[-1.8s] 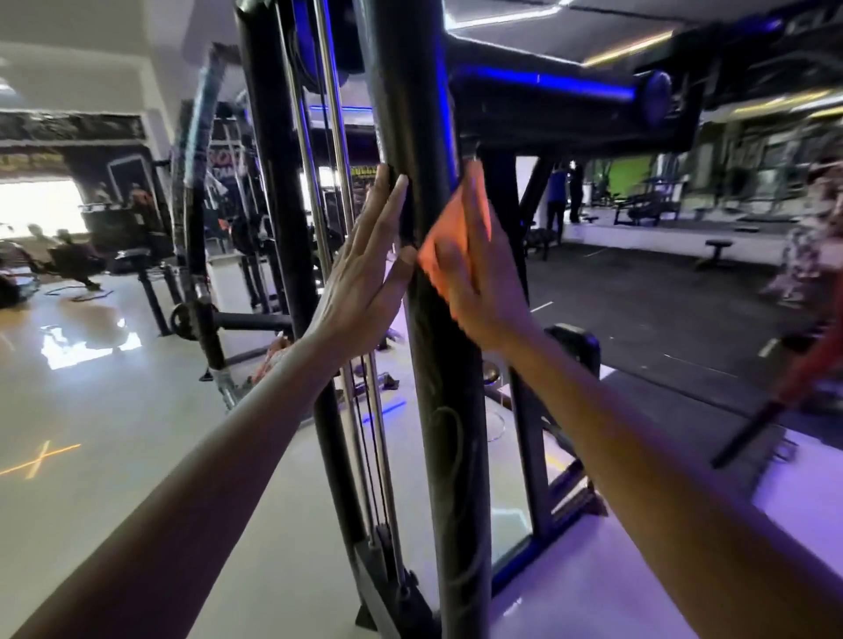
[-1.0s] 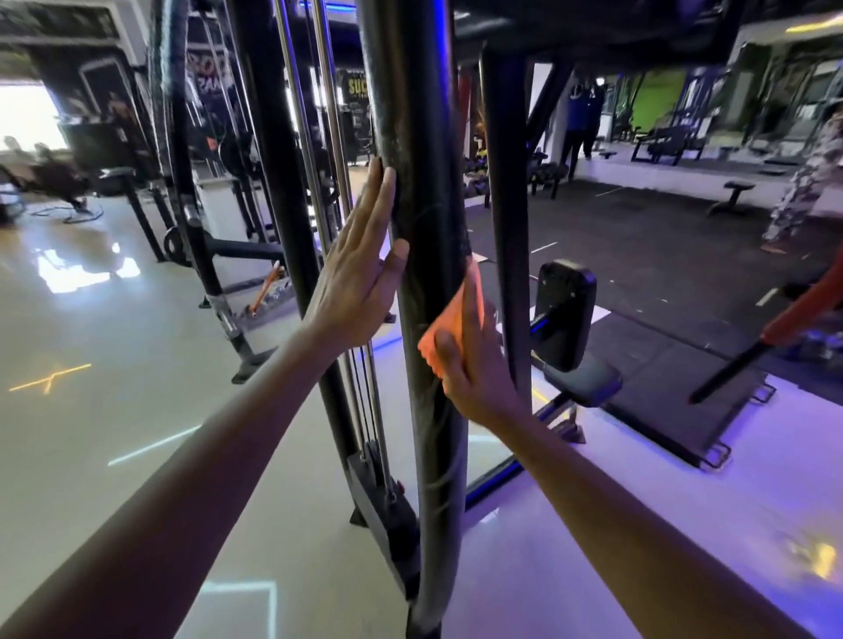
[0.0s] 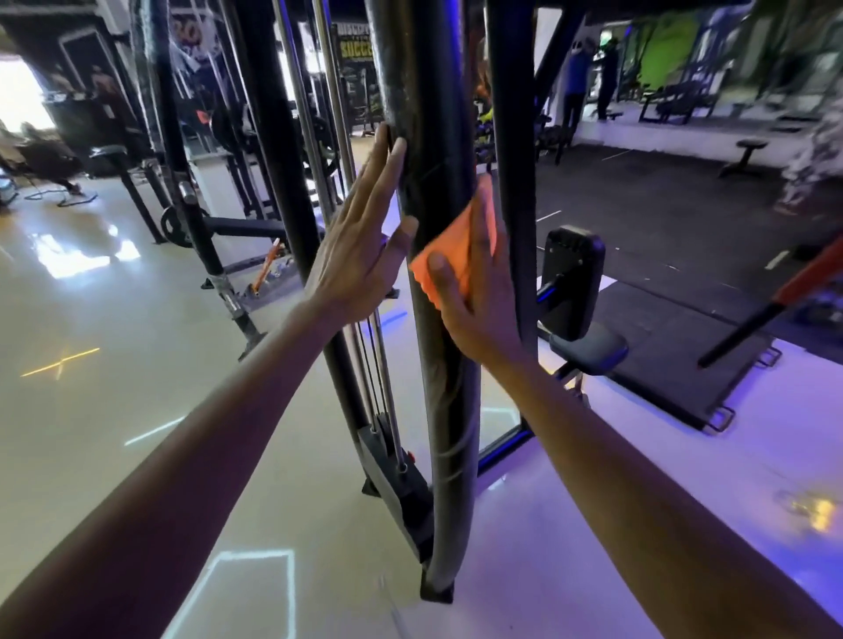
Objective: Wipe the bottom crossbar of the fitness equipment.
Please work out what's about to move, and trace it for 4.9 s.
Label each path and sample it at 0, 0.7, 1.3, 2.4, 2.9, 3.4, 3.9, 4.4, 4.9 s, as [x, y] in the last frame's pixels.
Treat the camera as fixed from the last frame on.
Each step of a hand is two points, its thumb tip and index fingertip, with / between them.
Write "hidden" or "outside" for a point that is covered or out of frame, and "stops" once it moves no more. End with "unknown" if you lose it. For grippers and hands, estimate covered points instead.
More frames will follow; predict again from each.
orange cleaning cloth: [456, 250] [455, 408] [456, 393] [458, 507] [454, 534] [450, 569] [445, 579] [444, 580] [440, 589]
left hand: [407, 214]/[388, 145] [424, 301]/[399, 240] [430, 356]/[403, 304] [437, 482]/[425, 453] [439, 516]/[431, 489] [435, 532]/[428, 505] [437, 546]/[433, 521] [434, 557]/[434, 538] [433, 563]/[434, 546]
right hand: [438, 256]/[485, 194] [438, 403]/[481, 356] [449, 390]/[492, 350] [451, 506]/[483, 484] [447, 535]/[477, 516] [442, 563]/[468, 544] [440, 575]/[465, 553] [437, 575]/[465, 562] [430, 584]/[459, 570]

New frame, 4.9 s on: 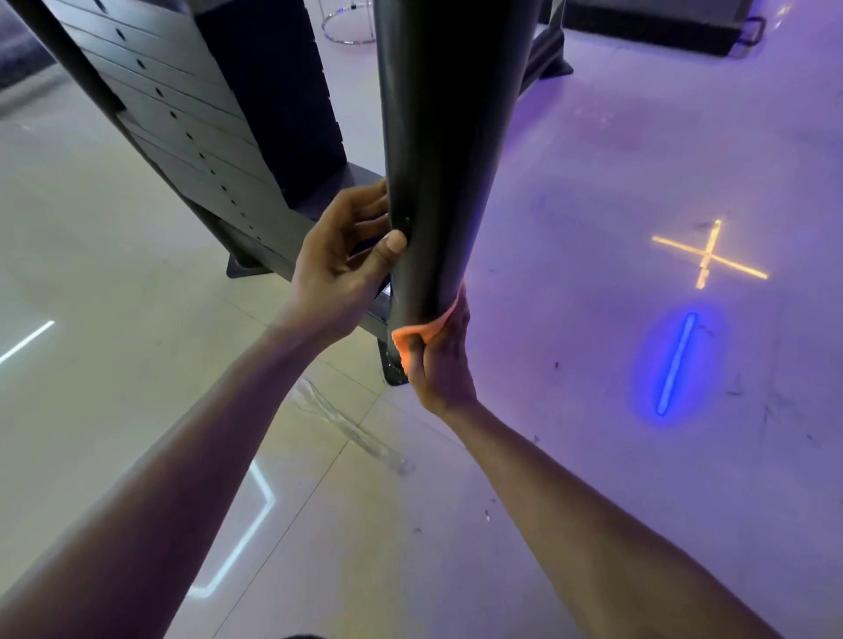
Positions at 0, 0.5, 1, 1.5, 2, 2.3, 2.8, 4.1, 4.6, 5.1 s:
orange cleaning cloth: [427, 331] [426, 331] [420, 343] [430, 280] [444, 234] [448, 149] [421, 156] hidden hidden hidden
left hand: [398, 240]/[388, 202] [397, 259]/[387, 218] [399, 264]/[388, 218] [392, 215]/[386, 169] [393, 145]/[396, 88] [371, 129]/[383, 68] outside unknown
right hand: [402, 331]/[459, 278] [408, 323]/[462, 279] [397, 338]/[454, 287] [399, 273]/[490, 227] [408, 242]/[519, 177] [392, 148]/[540, 76] [387, 145]/[530, 69] unknown

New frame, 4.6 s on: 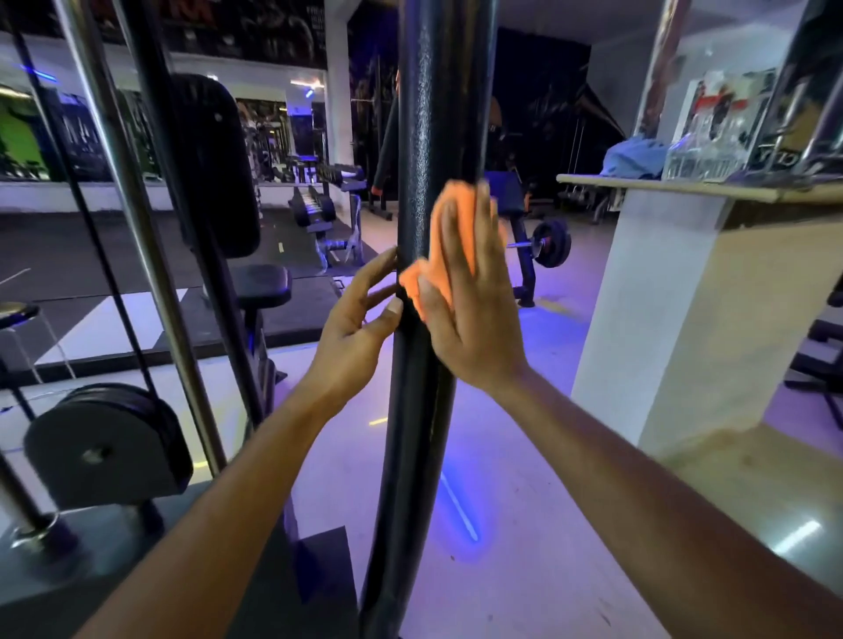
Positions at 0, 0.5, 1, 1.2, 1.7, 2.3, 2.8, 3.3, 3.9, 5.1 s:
orange cleaning cloth: [445, 246] [450, 280] [473, 58] [489, 58] outside outside outside hidden hidden hidden
left hand: [398, 305]/[393, 255] [401, 301]/[394, 249] [414, 174]/[397, 109] [416, 120]/[393, 45] outside outside unknown
right hand: [430, 270]/[456, 204] [433, 293]/[461, 224] [463, 60]/outside [471, 47]/outside outside outside outside unknown

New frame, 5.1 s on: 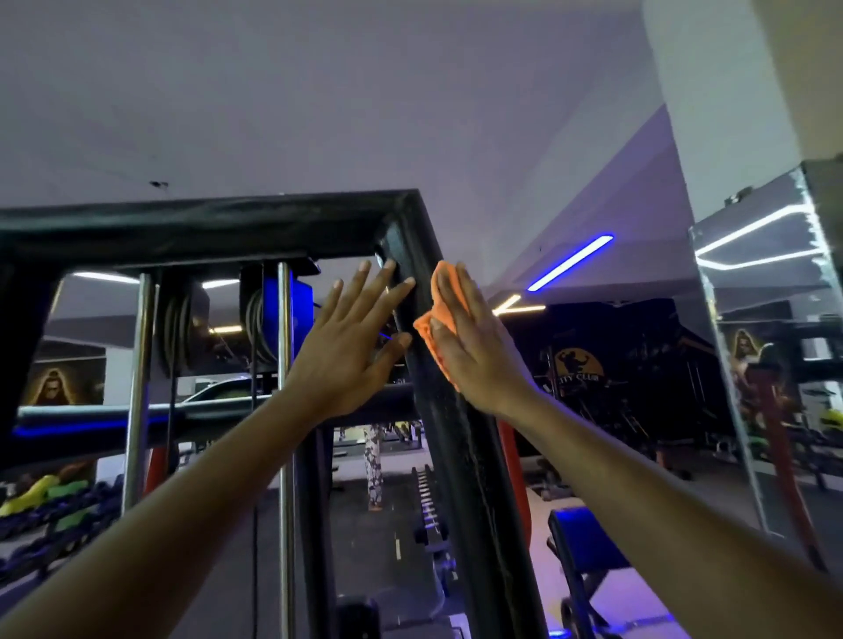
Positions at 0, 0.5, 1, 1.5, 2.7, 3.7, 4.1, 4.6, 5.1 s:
orange cleaning cloth: [444, 319] [426, 284] [419, 276] [403, 224] [334, 219] [239, 236] [199, 233] [157, 236] [162, 231]
left hand: [407, 333]/[406, 278] [391, 296]/[396, 243] [365, 263]/[372, 212] [343, 231]/[346, 192] [209, 221]/[224, 198] [105, 232]/[124, 205] [88, 239]/[106, 204] [49, 243]/[64, 208] [11, 239]/[31, 206]
right hand: [436, 316]/[445, 263] [413, 285]/[431, 233] [409, 279]/[421, 226] [393, 233]/[399, 184] [277, 226]/[284, 197] [179, 219]/[196, 195] [139, 231]/[144, 196] [103, 239]/[100, 200] [110, 218]/[118, 189]

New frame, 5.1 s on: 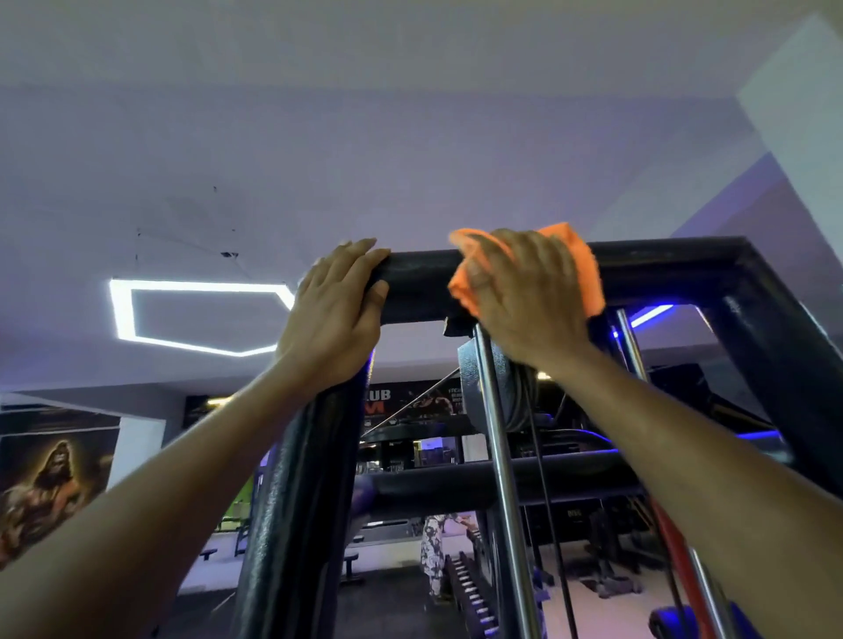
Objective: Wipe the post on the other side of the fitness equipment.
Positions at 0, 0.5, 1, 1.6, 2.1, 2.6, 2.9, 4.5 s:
orange cleaning cloth: [527, 274] [471, 279] [379, 287] [372, 286] [390, 281] [342, 358] [337, 368] outside
left hand: [379, 282]/[382, 250] [351, 277]/[328, 248] [305, 291]/[321, 267] [297, 313]/[306, 283] [297, 314]/[303, 284] [266, 440]/[277, 399] [258, 492]/[266, 439] outside
right hand: [480, 260]/[470, 234] [411, 264]/[413, 241] [335, 301]/[328, 263] [319, 302]/[314, 269] [342, 281]/[337, 241] [306, 381]/[297, 332] [297, 393]/[285, 349] outside/[297, 562]

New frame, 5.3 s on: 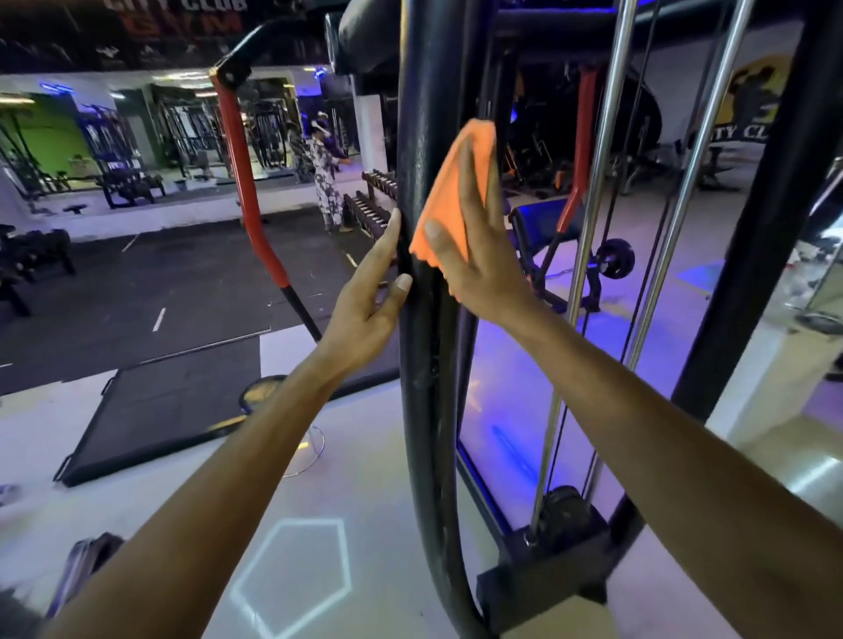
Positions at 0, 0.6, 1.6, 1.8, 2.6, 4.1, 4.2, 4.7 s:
orange cleaning cloth: [456, 198] [444, 364] [441, 429] [442, 450] [444, 528] [456, 589] [454, 569] [460, 600]
left hand: [407, 275]/[393, 216] [402, 329]/[392, 280] [404, 409]/[397, 376] [411, 445]/[402, 415] [424, 517]/[413, 486] [433, 578]/[423, 551] [434, 577]/[424, 554] [439, 592]/[431, 571]
right hand: [431, 219]/[469, 151] [424, 380]/[450, 324] [424, 438]/[457, 399] [424, 452]/[457, 415] [428, 534]/[448, 505] [443, 592]/[459, 571] [439, 574]/[458, 558] [444, 606]/[466, 583]

